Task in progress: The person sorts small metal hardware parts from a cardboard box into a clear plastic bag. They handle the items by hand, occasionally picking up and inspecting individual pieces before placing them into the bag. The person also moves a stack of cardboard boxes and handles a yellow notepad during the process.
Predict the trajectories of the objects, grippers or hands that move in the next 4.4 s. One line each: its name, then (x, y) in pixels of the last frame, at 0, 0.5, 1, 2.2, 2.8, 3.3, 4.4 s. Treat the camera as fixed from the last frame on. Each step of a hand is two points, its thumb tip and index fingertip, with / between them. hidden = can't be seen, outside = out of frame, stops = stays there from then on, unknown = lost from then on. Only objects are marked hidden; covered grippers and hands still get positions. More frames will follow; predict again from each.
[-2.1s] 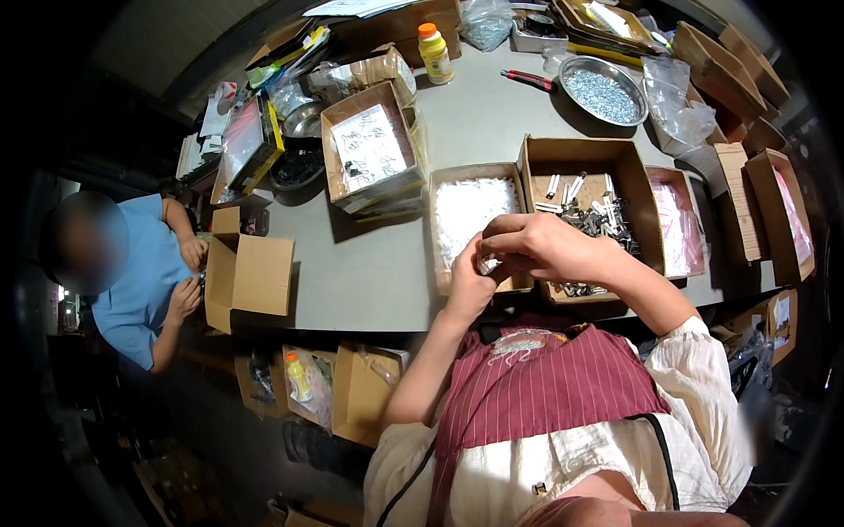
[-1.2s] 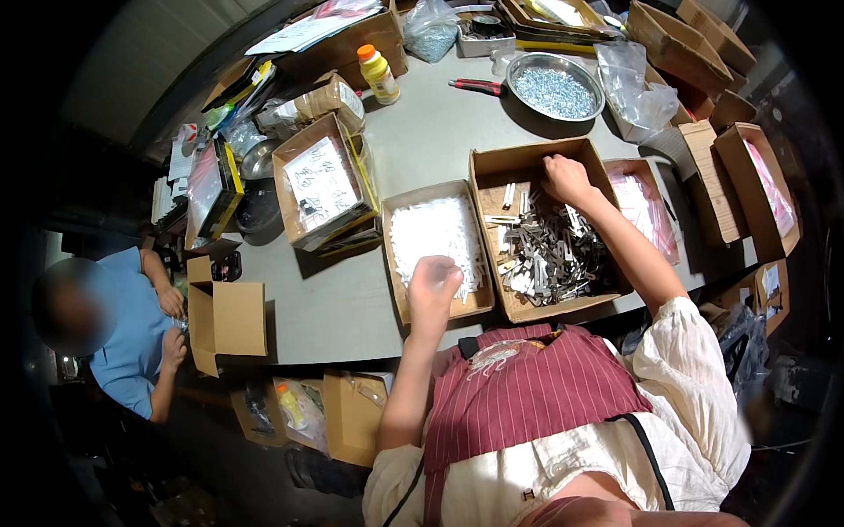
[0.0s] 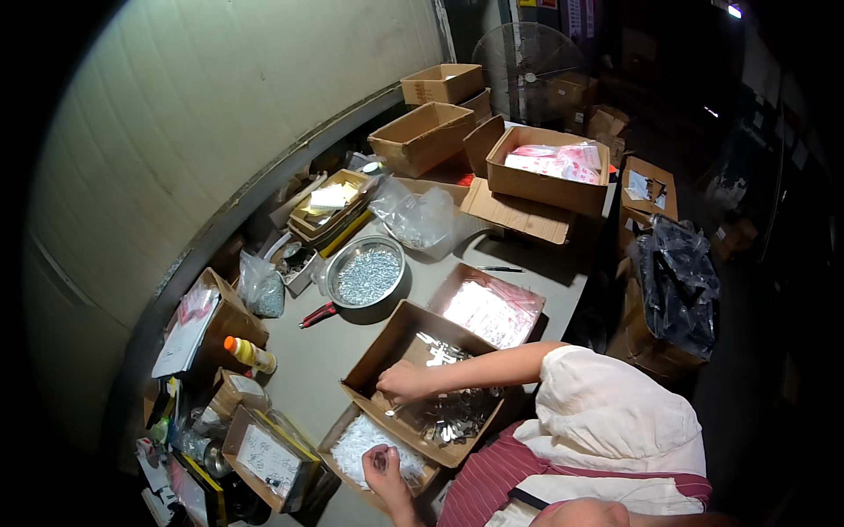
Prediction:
small clear zip bag: (382, 460) (403, 436) (403, 448) outside outside outside hidden
small bunch of flat metal parts: (393, 407) (400, 435) (404, 452) outside outside outside hidden
left hand: (394, 450)/(384, 447) (413, 442)/(402, 433) (415, 444)/(410, 435) outside outside outside outside
right hand: (393, 398)/(392, 391) (433, 448)/(416, 449) (415, 436)/(395, 433) (368, 479)/(367, 471) (384, 452)/(368, 444) (394, 379)/(383, 380) (479, 285)/(489, 286)

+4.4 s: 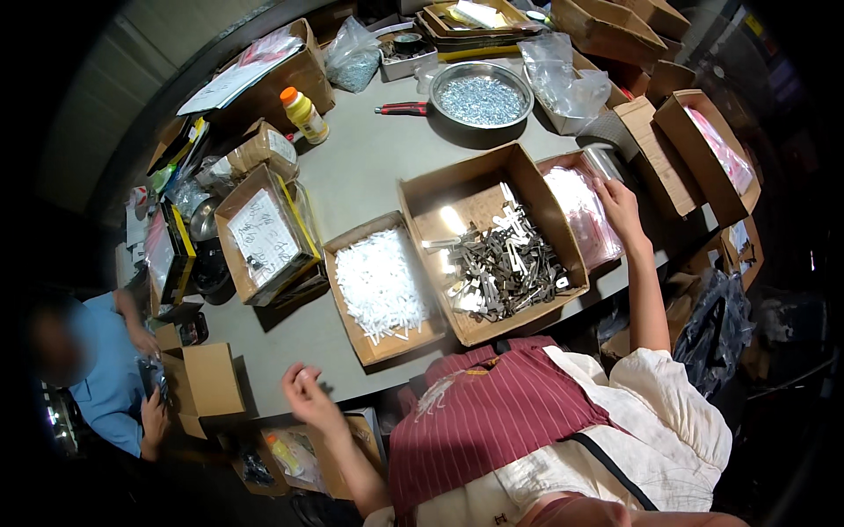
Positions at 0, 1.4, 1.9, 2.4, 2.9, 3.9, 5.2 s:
small clear zip bag: (600, 169) (367, 340) (374, 320) (392, 321) (403, 324) (387, 331) (391, 328)
small bunch of white plastic anchors: hidden (385, 267) (361, 310) hidden hidden hidden hidden
left hand: (305, 374)/(301, 366) (379, 328)/(366, 337) (400, 307)/(379, 306) (399, 319)/(382, 298) (420, 322)/(408, 313) (404, 326)/(394, 320) (409, 324)/(398, 318)
right hand: (591, 181)/(595, 190) (394, 277)/(386, 267) (388, 304)/(355, 294) (448, 337)/(409, 337) (461, 236)/(458, 227) (480, 203)/(476, 196) (466, 211)/(465, 196)

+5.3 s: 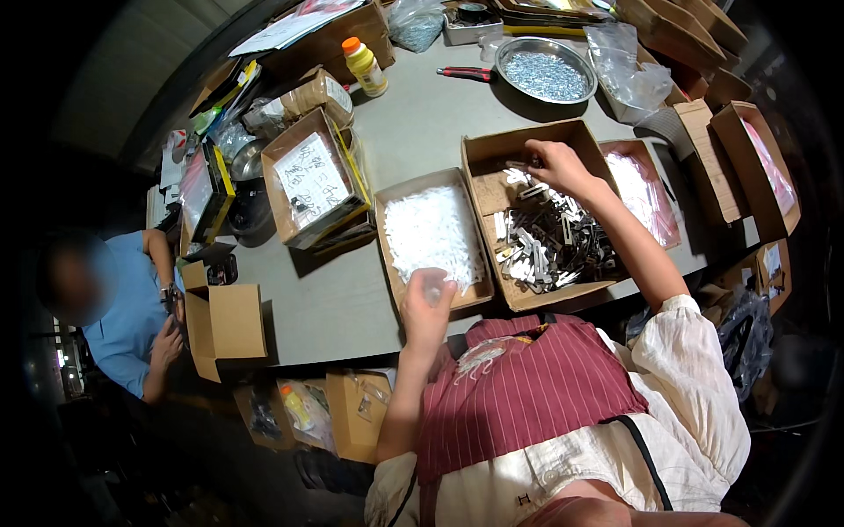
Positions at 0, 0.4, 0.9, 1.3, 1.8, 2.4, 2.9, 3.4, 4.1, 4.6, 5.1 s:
shallow cardboard box of zip bags: (641, 194) (641, 194) (641, 194) (641, 194) (641, 194) (641, 194) (641, 194) (641, 194) (653, 210) (479, 221) (350, 318)
small clear zip bag: (434, 286) (442, 286) (449, 275) (471, 258) (462, 280) (453, 256) (462, 278) (392, 313) (369, 388) stops
small bunch of flat metal parts: (524, 166) (510, 178) (507, 187) (469, 249) (466, 298) (473, 269) (476, 290) (403, 322) hidden hidden hidden
left hand: (451, 284)/(441, 277) (458, 284)/(448, 277) (468, 269)/(456, 261) (485, 254)/(471, 238) (479, 276)/(488, 244) (423, 234)/(425, 231) (437, 261)/(434, 260) (362, 327)/(363, 323) (351, 370)/(354, 365) (414, 330)/(382, 283) (325, 354)/(318, 325)
right hand: (529, 170)/(528, 154) (519, 188)/(518, 179) (506, 187)/(507, 185) (479, 248)/(471, 231) (485, 256)/(463, 245) (474, 230)/(463, 208) (477, 267)/(473, 250) (546, 232)/(542, 217) (698, 239)/(694, 239) (600, 230)/(585, 215) (487, 258)/(494, 242)

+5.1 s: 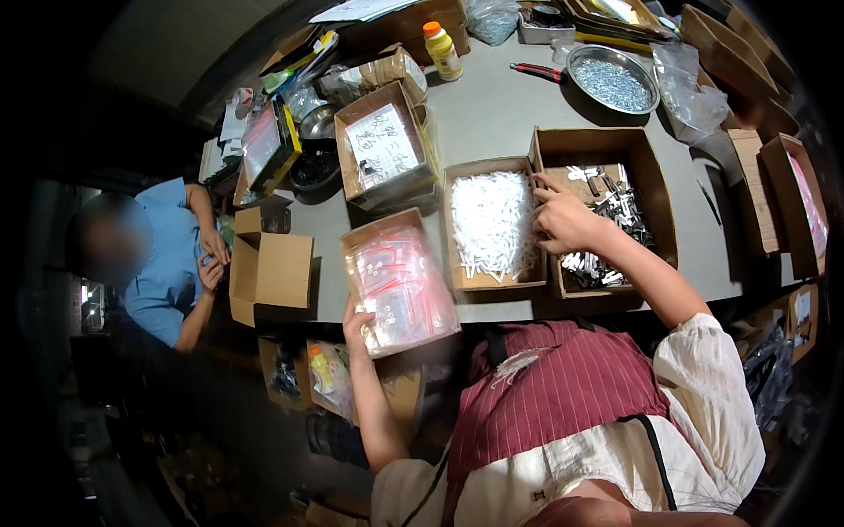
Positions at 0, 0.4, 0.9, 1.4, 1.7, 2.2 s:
shallow cardboard box of zip bags: (398, 283) (453, 256) (460, 253) stops
cardboard box of white plastic anchors: (493, 224) (543, 218) (549, 212) stops
cardboard box of metal parts: (603, 213) (644, 216) (655, 214) stops
small clear zip bag: hidden hidden hidden (463, 244) (454, 235) (468, 271)
left hand: (367, 313)/(365, 286) (419, 278)/(412, 251) (501, 276)/(488, 276) (466, 254)/(460, 248) (443, 249)/(437, 223) (460, 262)/(453, 242)
right hand: (541, 244)/(550, 231) (589, 230)/(593, 222) (573, 240)/(561, 232) (523, 246)/(498, 219) (494, 240)/(464, 208) (484, 270)/(487, 266)

